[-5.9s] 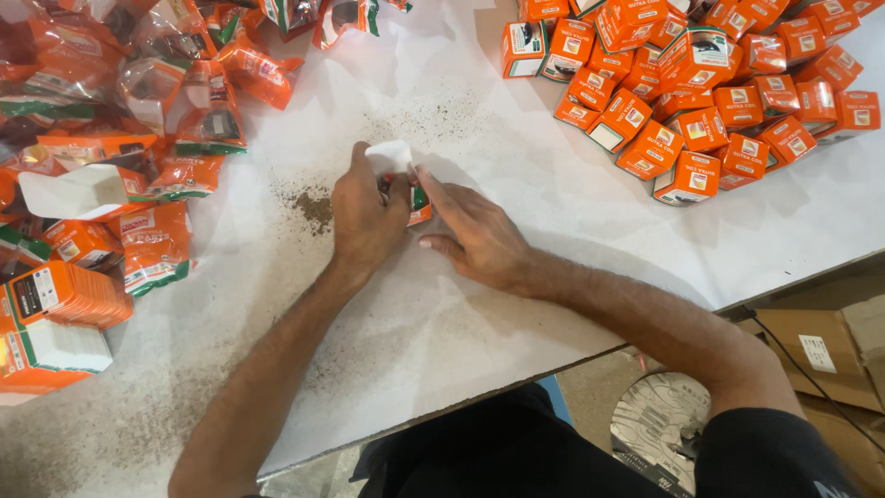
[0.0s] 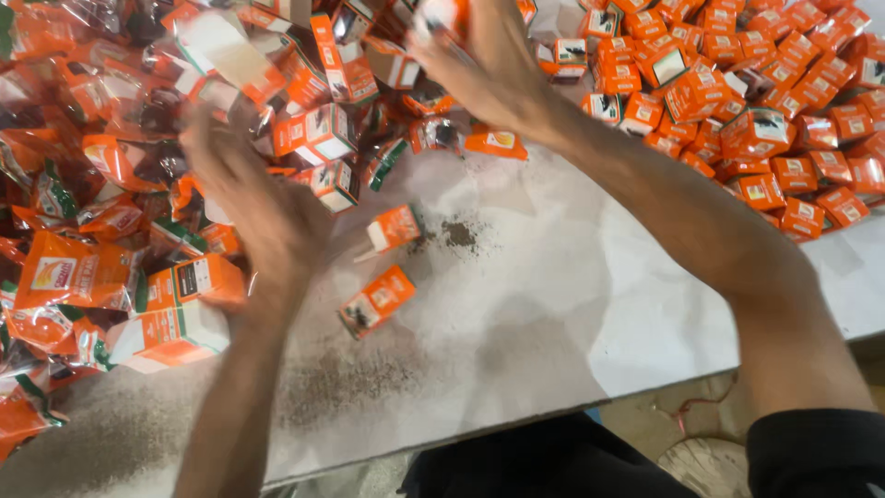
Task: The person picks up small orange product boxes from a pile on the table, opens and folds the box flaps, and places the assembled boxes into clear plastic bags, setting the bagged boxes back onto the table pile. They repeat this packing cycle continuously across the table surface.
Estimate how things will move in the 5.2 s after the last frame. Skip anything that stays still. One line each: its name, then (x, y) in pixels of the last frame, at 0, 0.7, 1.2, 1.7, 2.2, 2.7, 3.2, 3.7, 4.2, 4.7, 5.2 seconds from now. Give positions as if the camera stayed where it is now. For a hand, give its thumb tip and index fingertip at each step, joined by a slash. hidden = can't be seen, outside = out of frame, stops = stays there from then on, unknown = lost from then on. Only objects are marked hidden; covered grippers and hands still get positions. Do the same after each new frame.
small orange box: (393, 228) (523, 255) (525, 248) (503, 256) (500, 258) (488, 260) (490, 267) (500, 272) (619, 152) stops
small orange box: (376, 300) (376, 300) (376, 300) (376, 300) (376, 300) (376, 300) (376, 300) (376, 300) (328, 309) (528, 243) (520, 256)
small orange box: (440, 19) (549, 114) stops
orange and clear plastic pouch: hidden hidden (467, 247) (499, 266) (501, 271) (485, 265) hidden hidden hidden hidden hidden
orange and clear plastic pouch: (434, 134) (434, 134) (434, 134) (434, 134) (434, 134) (434, 134) (434, 134) (434, 134) (434, 134) (426, 120) (478, 246)
left hand: (297, 176)/(256, 126) (465, 188)/(476, 158) (455, 250)/(467, 224) (497, 283)/(512, 276) (498, 269)/(502, 251) (484, 253)/(474, 254) (486, 266)/(492, 251) (500, 298)/(491, 289) (338, 312)/(294, 302) (441, 161)/(457, 126) (473, 262)/(470, 247)
right hand: (444, 74)/(465, 21) (516, 272)/(534, 205) (526, 275)/(518, 229) (515, 296)/(482, 239) (497, 300)/(502, 235) (500, 296)/(510, 251) (507, 298)/(505, 263) (509, 293)/(507, 269) (515, 273)/(518, 232) (510, 270)/(520, 219) (504, 290)/(510, 242)

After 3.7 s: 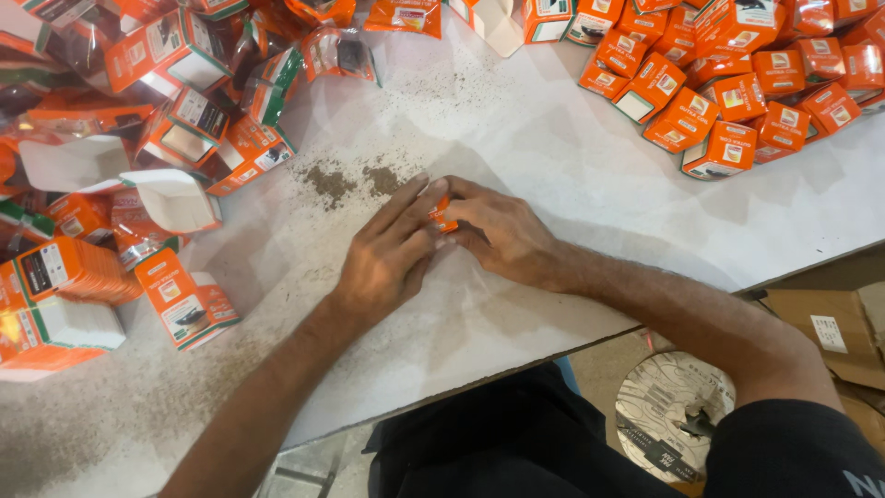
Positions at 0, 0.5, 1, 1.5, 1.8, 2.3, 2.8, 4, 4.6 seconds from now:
small orange box: (442, 214) (571, 52) stops
small orange box: (182, 296) (150, 301) (452, 181) (448, 197) (442, 193) (429, 193) (428, 193) (606, 9) outside
small orange box: (484, 17) (484, 17) (484, 17) (484, 17) (484, 17) (484, 17) (484, 17) (484, 0) (482, 119)
orange and clear plastic pouch: (339, 55) (339, 55) (327, 26) (395, 189) (433, 196) (431, 199) (429, 197) hidden hidden
orange and clear plastic pouch: (404, 15) (404, 15) (404, 15) (404, 15) (404, 15) (404, 15) (404, 15) (404, 15) outside
left hand: (441, 246)/(429, 236) (246, 282)/(183, 277) (361, 82)/(372, 33) (400, 208)/(390, 190) (436, 238)/(432, 208) (426, 198)/(409, 167) (411, 192)/(421, 187) (437, 71)/(466, 40) (444, 21)/outside
right hand: (454, 238)/(447, 211) (456, 215)/(452, 166) (452, 212)/(459, 150) (449, 235)/(451, 178) (445, 235)/(446, 175) (445, 235)/(446, 173) (448, 223)/(434, 196) (518, 122)/(546, 74) (473, 155)/(493, 96)

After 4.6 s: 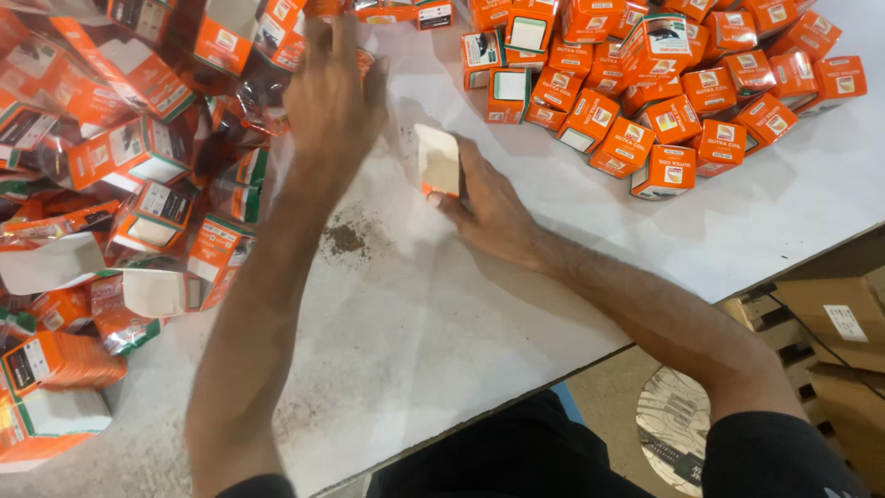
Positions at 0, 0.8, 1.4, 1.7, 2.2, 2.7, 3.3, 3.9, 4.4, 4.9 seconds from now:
small orange box: (438, 163) (380, 223) (379, 227) (378, 227) (393, 242) (396, 243) (461, 109) (453, 101) stops
small orange box: (158, 292) (158, 292) (158, 292) (158, 292) (158, 292) (158, 292) (151, 274) (386, 229) (417, 244) (389, 237)
orange and clear plastic pouch: (359, 66) (379, 250) (376, 238) (369, 235) hidden hidden hidden hidden hidden hidden
orange and clear plastic pouch: (241, 185) (241, 185) (241, 185) (241, 185) (241, 185) (241, 185) (241, 185) (269, 173) (383, 240) (395, 246)
left hand: (391, 78)/(365, 39) (394, 268)/(391, 239) (383, 235)/(374, 224) (379, 242)/(381, 226) (382, 254)/(384, 224) (400, 273)/(390, 253) (146, 278)/(120, 274) (257, 214)/(261, 152) (368, 258)/(366, 256) (396, 246)/(391, 227)
right hand: (435, 197)/(446, 140) (408, 268)/(391, 222) (405, 276)/(394, 203) (411, 263)/(386, 221) (406, 266)/(406, 227) (405, 267)/(404, 229) (414, 216)/(423, 155) (407, 259)/(396, 199) (418, 261)/(405, 214) (414, 264)/(399, 210)

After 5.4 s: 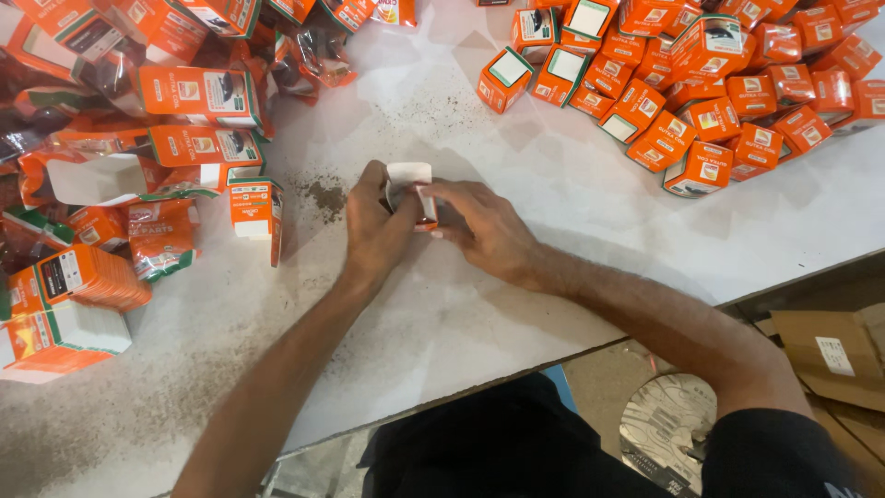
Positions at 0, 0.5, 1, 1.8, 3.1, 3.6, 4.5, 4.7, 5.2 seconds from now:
small orange box: (411, 196) (412, 200) (419, 206) (575, 46) stops
small orange box: (254, 213) (254, 213) (254, 213) (323, 214) (415, 200) (406, 203) (420, 216) (423, 213) (488, 90)
orange and clear plastic pouch: (315, 59) (315, 59) (315, 59) (315, 59) (416, 210) (403, 209) hidden hidden hidden
left hand: (415, 192)/(405, 191) (415, 194)/(412, 194) (420, 226)/(414, 201) (338, 216)/(323, 193) (431, 237)/(411, 201) (403, 203)/(403, 188) (415, 235)/(415, 213) (418, 229)/(413, 217) (256, 140)/(257, 88)
right hand: (434, 234)/(426, 185) (436, 232)/(423, 195) (438, 229)/(433, 181) (430, 215)/(407, 179) (427, 241)/(419, 186) (426, 241)/(415, 199) (432, 235)/(435, 191) (428, 235)/(431, 193) (458, 163)/(470, 118)

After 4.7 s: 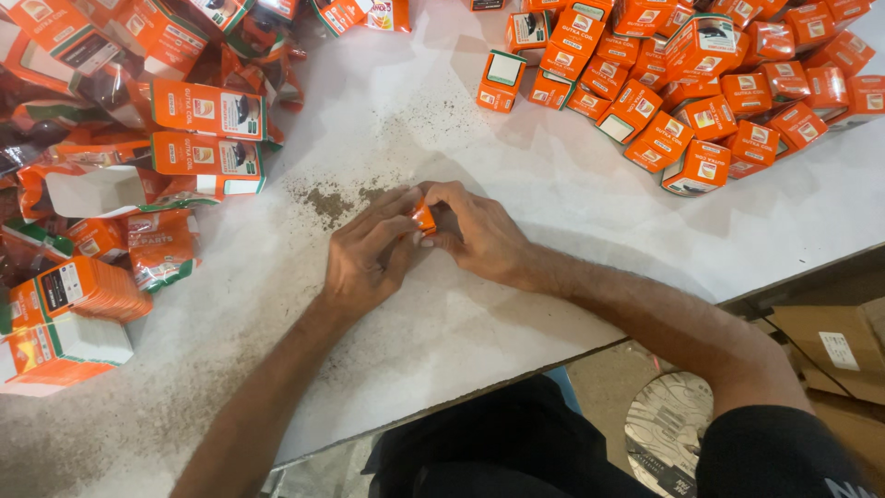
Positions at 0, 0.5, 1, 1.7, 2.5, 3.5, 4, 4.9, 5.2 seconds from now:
small orange box: (422, 217) (484, 94) (518, 114) stops
small orange box: (207, 109) (204, 111) (462, 144) (430, 184) (414, 201) (414, 204) (420, 208) (463, 93) (463, 93)
small orange box: hidden hidden hidden (323, 82) (323, 82) (323, 82) (323, 82) (446, 147) (438, 166)
orange and clear plastic pouch: hidden hidden hidden (313, 128) (414, 203) hidden hidden hidden hidden
left hand: (417, 233)/(412, 222) (254, 149)/(254, 97) (422, 86)/(426, 70) (330, 148)/(328, 138) (414, 197)/(405, 176) (422, 226)/(418, 192) (413, 236)/(413, 225) outside (452, 32)/outside
right hand: (427, 240)/(429, 198) (456, 167)/(467, 122) (450, 183)/(462, 125) (436, 221)/(437, 168) (426, 237)/(425, 179) (432, 229)/(437, 187) (430, 233)/(422, 199) (454, 179)/(459, 122) (443, 199)/(451, 139)

